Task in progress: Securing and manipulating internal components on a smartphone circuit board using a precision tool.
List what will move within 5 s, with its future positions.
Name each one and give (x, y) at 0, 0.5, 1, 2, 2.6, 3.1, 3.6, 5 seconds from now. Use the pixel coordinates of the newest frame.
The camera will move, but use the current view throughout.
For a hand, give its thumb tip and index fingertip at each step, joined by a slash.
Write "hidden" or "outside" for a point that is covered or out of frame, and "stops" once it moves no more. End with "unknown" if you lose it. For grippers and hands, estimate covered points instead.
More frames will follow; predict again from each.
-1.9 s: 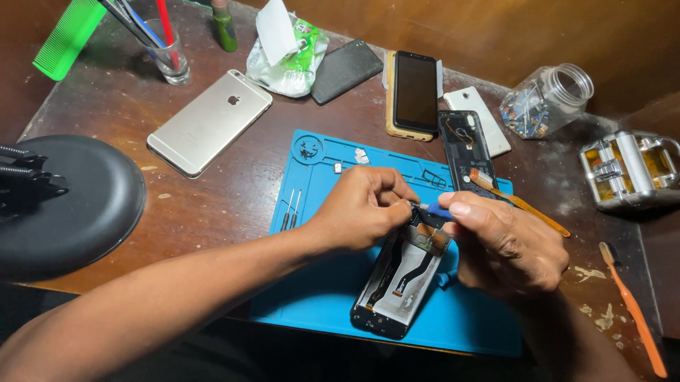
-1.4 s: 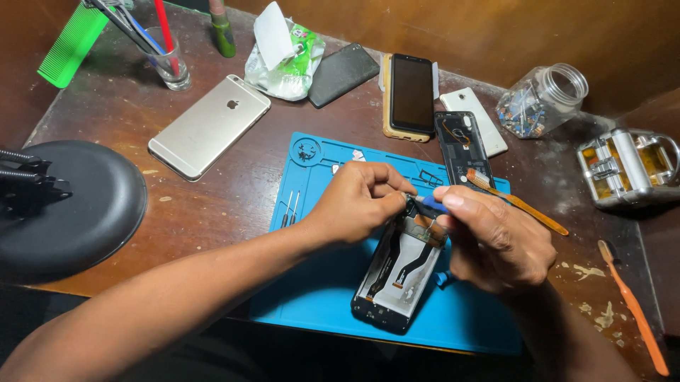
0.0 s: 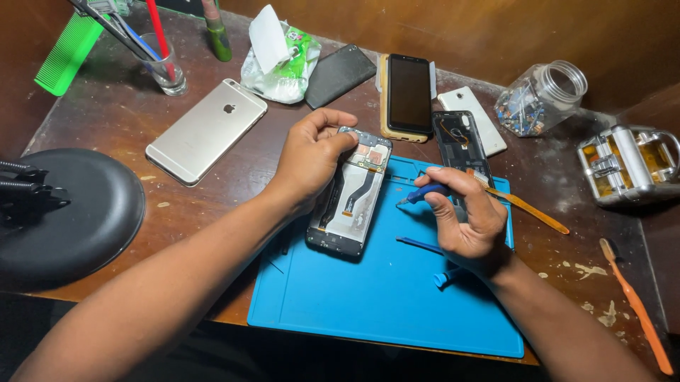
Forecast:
opened smartphone with exposed circuit board: (350, 193) (391, 242) (396, 250) (392, 254) (396, 251) (398, 252) (397, 253) (398, 259)
blue-handled precision screwdriver: (425, 192) (477, 182) (466, 179) (465, 196) (474, 191) (467, 189) (459, 189) (451, 196)
left hand: (355, 142)/(358, 124) (401, 185)/(406, 179) (416, 205)/(417, 198) (412, 200)/(409, 198) (407, 206)/(411, 152) (398, 205)/(410, 160) (400, 205)/(413, 162) (397, 207)/(412, 179)
right hand: (430, 193)/(429, 170) (504, 178)/(512, 150) (495, 170)/(499, 148) (483, 205)/(509, 181) (477, 196)/(514, 171) (470, 195)/(497, 171) (459, 197)/(484, 172) (451, 206)/(464, 179)

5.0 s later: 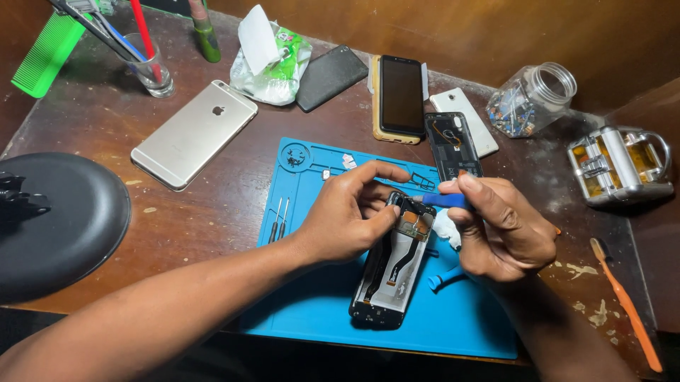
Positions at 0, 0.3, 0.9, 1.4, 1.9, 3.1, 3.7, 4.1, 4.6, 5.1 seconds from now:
opened smartphone with exposed circuit board: (392, 263) (392, 265) (393, 269) (393, 270) (394, 269) (395, 271) (340, 198) (341, 201) (342, 203) (348, 209)
blue-handled precision screwdriver: (445, 199) (446, 202) (449, 203) (443, 206) (450, 206) (444, 210) (442, 188) (437, 187) stops
left hand: (390, 210)/(405, 182) (393, 213)/(408, 182) (397, 218)/(413, 186) (397, 217)/(414, 187) (403, 215)/(414, 189) (398, 218)/(407, 192) (336, 140)/(344, 125) (337, 143)/(348, 131) (342, 144)/(350, 129) (360, 159)/(368, 150)
right hand: (445, 210)/(458, 182) (444, 214)/(455, 182) (453, 213)/(460, 179) (439, 216)/(456, 183) (448, 218)/(464, 184) (439, 217)/(451, 195) (442, 182)/(451, 163) (438, 181)/(443, 162) (439, 184)/(438, 166) (436, 183)/(437, 167)

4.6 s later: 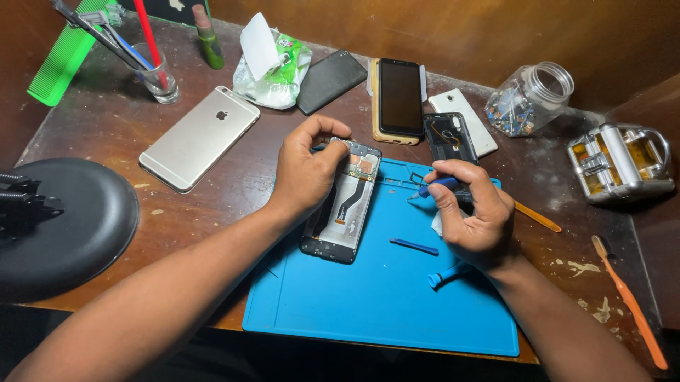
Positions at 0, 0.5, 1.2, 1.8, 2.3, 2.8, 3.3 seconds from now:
opened smartphone with exposed circuit board: (342, 202) (348, 207) (375, 235) stops
blue-handled precision screwdriver: (433, 188) (434, 189) (455, 180) (460, 186) (460, 186) (461, 197) (458, 200)
left hand: (341, 145)/(349, 130) (359, 159)/(367, 150) (403, 211)/(408, 198) (403, 203)/(404, 196) (404, 203)/(404, 194) (404, 203)/(405, 195) (402, 201)/(403, 202)
right hand: (436, 181)/(435, 164) (433, 181)/(433, 165) (481, 166)/(480, 148) (485, 178)/(492, 157) (482, 178)/(492, 160) (474, 201)/(490, 179) (466, 208)/(491, 183)

